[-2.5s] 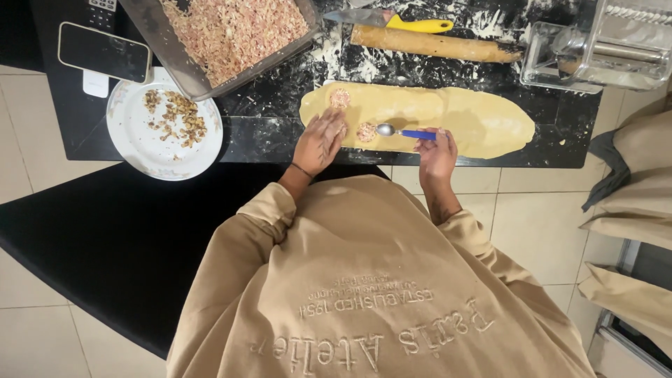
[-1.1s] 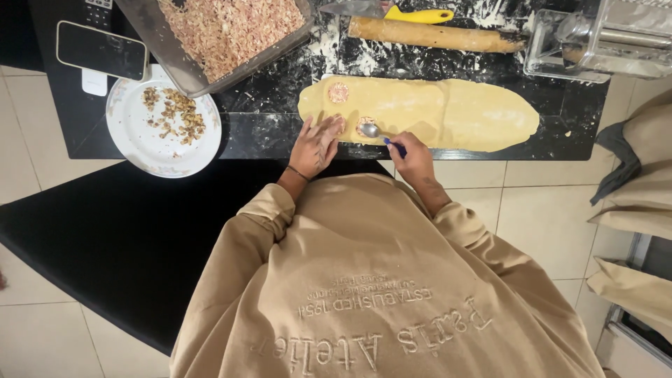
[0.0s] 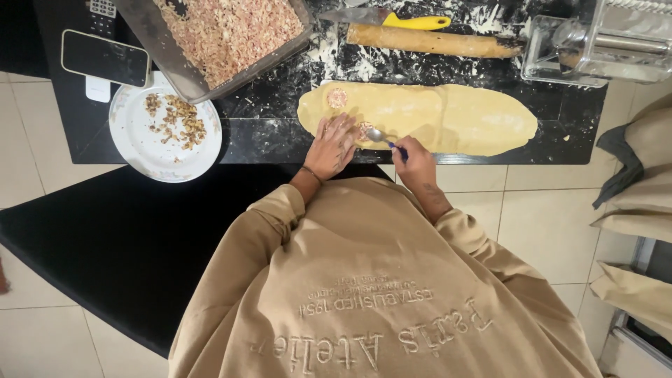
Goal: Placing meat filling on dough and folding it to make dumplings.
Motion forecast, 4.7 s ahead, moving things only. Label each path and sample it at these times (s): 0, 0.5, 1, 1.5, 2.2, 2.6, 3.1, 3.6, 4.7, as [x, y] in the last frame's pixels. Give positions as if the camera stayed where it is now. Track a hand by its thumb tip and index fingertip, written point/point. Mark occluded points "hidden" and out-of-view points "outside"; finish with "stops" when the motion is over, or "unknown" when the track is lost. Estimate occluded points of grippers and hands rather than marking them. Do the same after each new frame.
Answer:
metal spoon with blue handle: [390, 144] [394, 144] [405, 140] [401, 142] [392, 143] [391, 147] [384, 144] [390, 143] [392, 145]
left hand: [354, 148]/[359, 128] [354, 148]/[355, 129] [372, 154]/[376, 128] [365, 157]/[373, 131] [355, 152]/[361, 137] [349, 149]/[353, 134] [345, 148]/[350, 132] [351, 154]/[356, 139] [360, 150]/[364, 133]
right hand: [394, 148]/[397, 146] [397, 148]/[401, 145] [410, 147]/[413, 142] [405, 148]/[410, 144] [396, 149]/[398, 145] [396, 152]/[399, 150] [388, 149]/[391, 146] [395, 149]/[398, 144] [396, 150]/[399, 146]

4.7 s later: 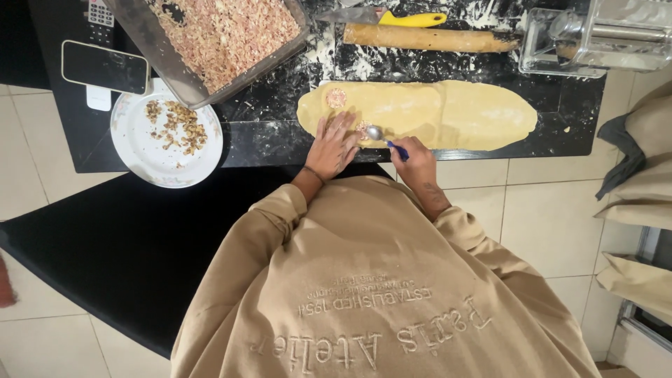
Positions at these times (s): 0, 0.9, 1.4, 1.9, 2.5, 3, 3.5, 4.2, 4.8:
metal spoon with blue handle: [388, 143] [396, 139] [395, 139] [393, 140] [391, 140] [394, 138] [402, 133] [411, 136] [412, 136]
left hand: [357, 148]/[360, 131] [358, 145]/[361, 122] [360, 142]/[364, 121] [355, 144]/[358, 122] [357, 149]/[360, 131] [362, 157]/[367, 132] [361, 164]/[367, 131] [375, 125]/[378, 117] [363, 129]/[361, 126]
right hand: [392, 148]/[396, 143] [399, 144]/[404, 144] [398, 144]/[403, 143] [396, 145]/[402, 143] [396, 146]/[400, 144] [397, 146]/[402, 143] [406, 141]/[410, 137] [414, 143]/[418, 139] [413, 144]/[418, 140]

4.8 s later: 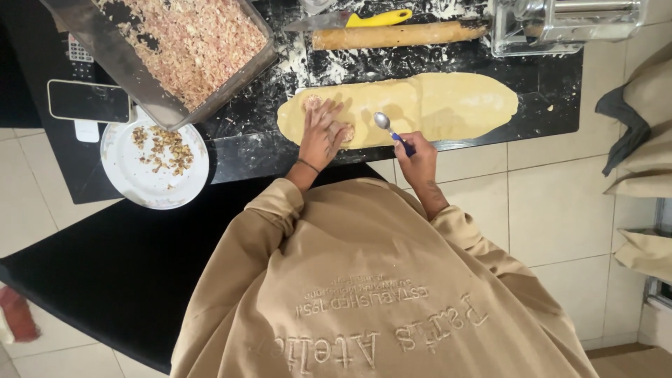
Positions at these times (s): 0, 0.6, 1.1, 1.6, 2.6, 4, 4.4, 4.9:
metal spoon with blue handle: [395, 134] [384, 138] [366, 144] [368, 147] [386, 133] [334, 82] [272, 72] [169, 50]
left hand: [346, 132]/[344, 129] [347, 155]/[346, 126] [344, 153]/[345, 130] [343, 155]/[343, 139] [342, 146]/[335, 116] [181, 120]/[169, 107] [129, 115]/[130, 105] [115, 141]/[109, 110]
right hand: [397, 141]/[401, 138] [387, 144]/[392, 140] [370, 149]/[372, 143] [372, 151]/[375, 146] [390, 143]/[392, 144] [344, 94]/[339, 89] [289, 86]/[281, 77] [187, 42]/[172, 42]

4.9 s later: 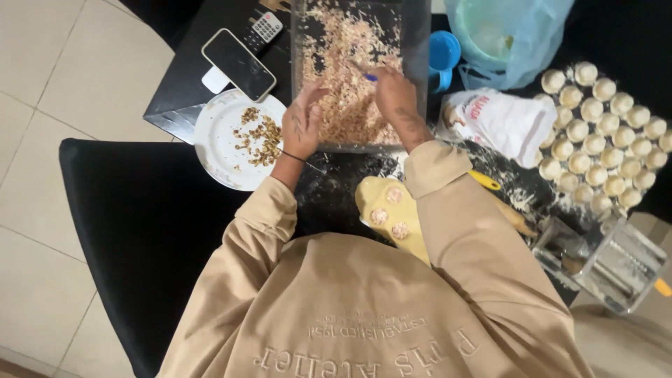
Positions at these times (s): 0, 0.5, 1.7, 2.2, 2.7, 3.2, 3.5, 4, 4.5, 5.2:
metal spoon with blue handle: [366, 75] [348, 94] [336, 112] [329, 118] [329, 123] [352, 107] [365, 105] [391, 108] [453, 95] [479, 75]
left hand: [317, 104]/[319, 80] [316, 102]/[305, 61] [283, 86]/[274, 57] [296, 83]/[289, 58] [295, 81]/[289, 58] [322, 89]/[321, 70] [366, 91]/[357, 60] [393, 91]/[412, 78] [455, 73]/[461, 65] [492, 74]/[481, 28]
right hand: [383, 81]/[373, 73] [360, 94]/[354, 90] [349, 115]/[341, 111] [334, 121]/[326, 117] [338, 120]/[332, 118] [365, 110]/[360, 105] [373, 110]/[371, 106] [402, 114]/[399, 110] [485, 96]/[470, 94] [509, 80]/[498, 76]

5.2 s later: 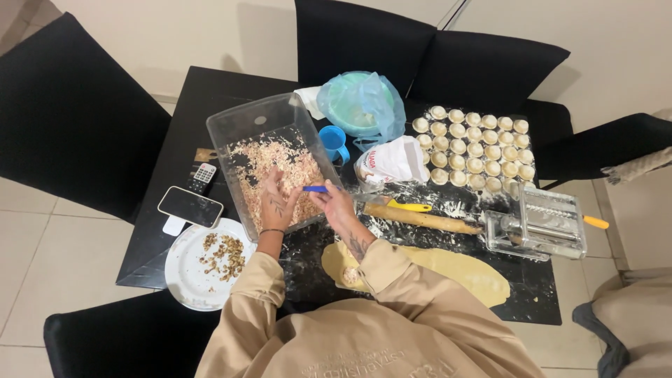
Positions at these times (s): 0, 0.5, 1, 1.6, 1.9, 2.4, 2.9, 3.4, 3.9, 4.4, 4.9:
metal spoon with blue handle: [307, 189] [311, 185] [312, 186] [313, 184] [311, 184] [307, 188] [311, 187] [311, 187] [316, 188] [306, 198] [297, 203]
left hand: [300, 188]/[275, 166] [302, 189]/[284, 172] [297, 190]/[283, 173] [288, 198]/[280, 174] [302, 194]/[275, 170] [296, 192]/[277, 171] [290, 192]/[281, 181] [293, 191]/[289, 191] [285, 195]/[282, 196] [281, 182]/[280, 173] [281, 191]/[284, 171]
right hand: [329, 183]/[321, 183] [335, 181]/[327, 182] [337, 184]/[330, 183] [338, 183]/[329, 183] [335, 184]/[326, 184] [331, 186]/[320, 187] [335, 187]/[324, 186] [336, 189]/[325, 186] [339, 188]/[330, 187] [330, 194]/[321, 194] [320, 200]/[311, 200]

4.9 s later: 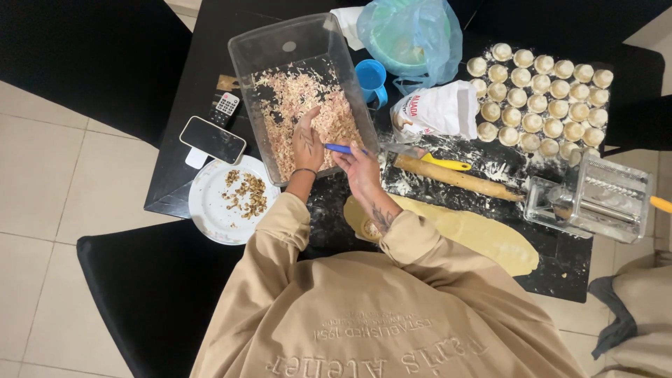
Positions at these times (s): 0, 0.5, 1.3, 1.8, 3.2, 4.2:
metal spoon with blue handle: [328, 146] [331, 147] [338, 142] [362, 147] [415, 241] [420, 243]
spoonful of pink meat filling: hidden hidden [318, 135] [344, 139] [396, 233] [396, 235]
left hand: [311, 131]/[317, 108] [322, 123]/[305, 102] [324, 147]/[308, 129] [326, 168]/[297, 143] [412, 236]/[405, 206] [402, 233]/[402, 209]
right hand: [354, 144]/[344, 144] [360, 145]/[353, 144] [367, 143]/[356, 142] [390, 148]/[380, 150] [436, 245]/[431, 243] [437, 245]/[435, 246]

